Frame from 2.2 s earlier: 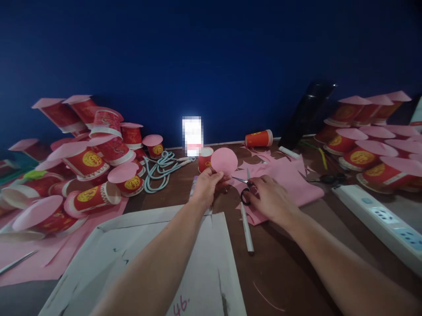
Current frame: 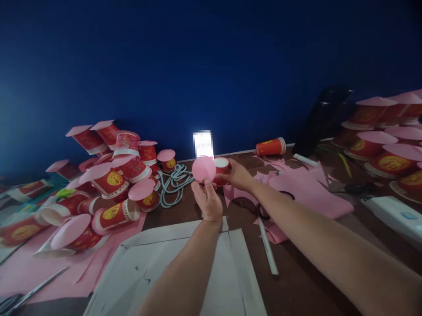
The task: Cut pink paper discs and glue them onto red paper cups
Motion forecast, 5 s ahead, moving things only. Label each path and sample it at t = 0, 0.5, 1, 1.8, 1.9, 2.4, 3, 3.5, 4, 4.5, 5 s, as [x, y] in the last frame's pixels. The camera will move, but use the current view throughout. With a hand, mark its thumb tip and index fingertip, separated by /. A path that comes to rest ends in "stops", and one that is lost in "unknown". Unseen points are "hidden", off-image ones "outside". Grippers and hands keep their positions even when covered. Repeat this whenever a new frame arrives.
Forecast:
pink paper disc: [204, 169] [210, 170] [214, 176] [219, 187] stops
red paper cup: [222, 171] [254, 207] [248, 215] [242, 214] [245, 215] [245, 211] stops
purple glue stick: hidden hidden hidden [203, 195] [207, 192] [235, 226] [245, 253] [245, 251] [245, 252] [245, 259] [250, 272]
right hand: [216, 175]/[219, 162] [263, 197]/[253, 191] [249, 228]/[248, 199] [252, 227]/[255, 191] [257, 222]/[261, 188] [270, 275]/[265, 223] [259, 266]/[238, 244] [262, 265]/[235, 241] [261, 258]/[235, 239] [260, 263]/[248, 254] [267, 285]/[249, 259]

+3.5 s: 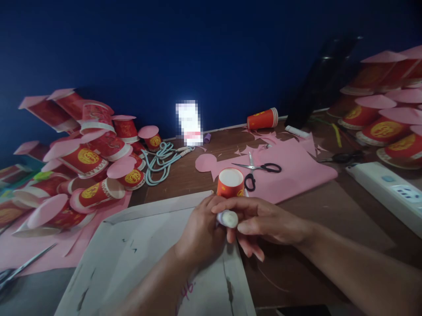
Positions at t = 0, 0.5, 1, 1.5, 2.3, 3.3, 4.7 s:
purple glue stick: [226, 219] [226, 220] [227, 226] [231, 236] [229, 239] [230, 241] hidden
left hand: [223, 222]/[232, 214] [221, 219]/[229, 214] [224, 227]/[224, 230] [220, 241]/[220, 243] [223, 244]/[222, 245] [224, 245]/[223, 243] unknown
right hand: [237, 229]/[214, 210] [238, 223]/[215, 208] [237, 228]/[227, 220] [242, 246]/[229, 225] [238, 250]/[225, 225] [236, 248]/[227, 232] [250, 178]/[249, 176]

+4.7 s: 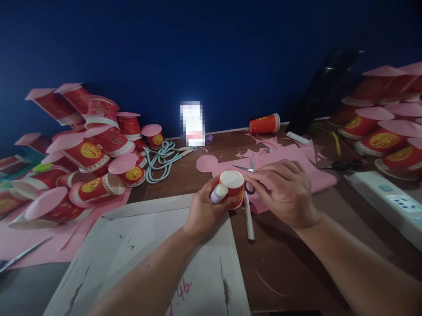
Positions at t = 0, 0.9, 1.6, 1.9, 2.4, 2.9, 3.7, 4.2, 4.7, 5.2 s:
purple glue stick: hidden [225, 188] [229, 216] [232, 221] [234, 235] [229, 224] [212, 201] [225, 190] [225, 189] [224, 209]
right hand: [252, 180]/[250, 178] [259, 169]/[258, 169] [244, 215]/[237, 203] [237, 226]/[237, 216] [240, 246]/[239, 229] [235, 231]/[240, 219] [257, 174]/[262, 174] [252, 173]/[252, 172] [252, 173]/[256, 175] [260, 198]/[260, 197]

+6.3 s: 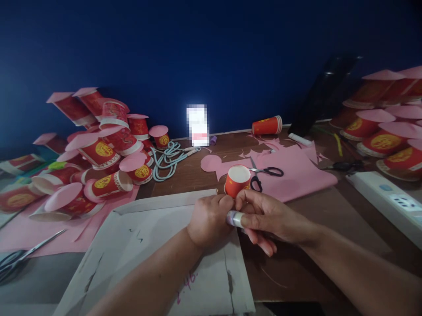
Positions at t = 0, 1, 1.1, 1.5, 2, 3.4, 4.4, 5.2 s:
purple glue stick: [235, 219] [226, 199] [229, 196] [230, 189] [232, 190] [222, 184] [225, 182] [226, 182]
left hand: [236, 212]/[231, 213] [235, 195]/[223, 179] [239, 195]/[221, 170] [241, 190]/[225, 167] [240, 191]/[230, 170] [228, 184]/[224, 164] [236, 184]/[228, 167] [234, 183]/[227, 165]
right hand: [239, 218]/[241, 212] [265, 160]/[266, 160] [258, 159]/[259, 157] [250, 163]/[251, 160] [251, 166]/[250, 163] [251, 164]/[243, 161] [253, 166]/[245, 164] [247, 168]/[245, 166]

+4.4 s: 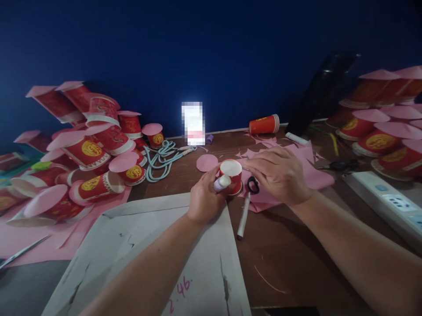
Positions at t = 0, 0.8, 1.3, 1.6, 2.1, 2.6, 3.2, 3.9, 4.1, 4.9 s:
purple glue stick: [222, 183] [222, 183] [223, 183] [223, 183] [220, 183] [220, 207] [219, 201] [222, 195] stops
left hand: [232, 185]/[225, 167] [230, 184]/[223, 166] [231, 183]/[223, 165] [231, 184]/[224, 165] [229, 185]/[217, 168] [224, 199]/[215, 204] [216, 188]/[212, 197] [218, 193]/[222, 177] [215, 193]/[223, 183] [217, 190]/[222, 185]
right hand: [250, 166]/[242, 165] [244, 169]/[242, 166] [243, 168]/[246, 168] [243, 169]/[246, 166] [259, 152]/[261, 158] [226, 208]/[221, 200] [223, 205]/[224, 207] [226, 196]/[224, 210] [226, 195]/[224, 212] [228, 197]/[227, 215]

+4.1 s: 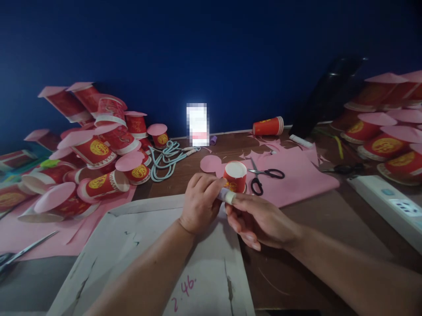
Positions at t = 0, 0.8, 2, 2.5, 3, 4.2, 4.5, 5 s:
purple glue stick: [227, 196] [228, 197] [216, 189] [227, 187] stops
left hand: [220, 193]/[228, 183] [222, 191]/[227, 186] [230, 186]/[217, 167] [239, 188]/[225, 168] [236, 186]/[227, 169] [239, 188]/[227, 169] [239, 187]/[227, 169] [235, 187]/[228, 167]
right hand: [231, 196]/[229, 212] [233, 198]/[232, 215] [257, 170]/[256, 170] [253, 165]/[252, 163] [254, 169]/[250, 167] [252, 172]/[247, 164] [253, 173]/[251, 171] [251, 172]/[252, 173]

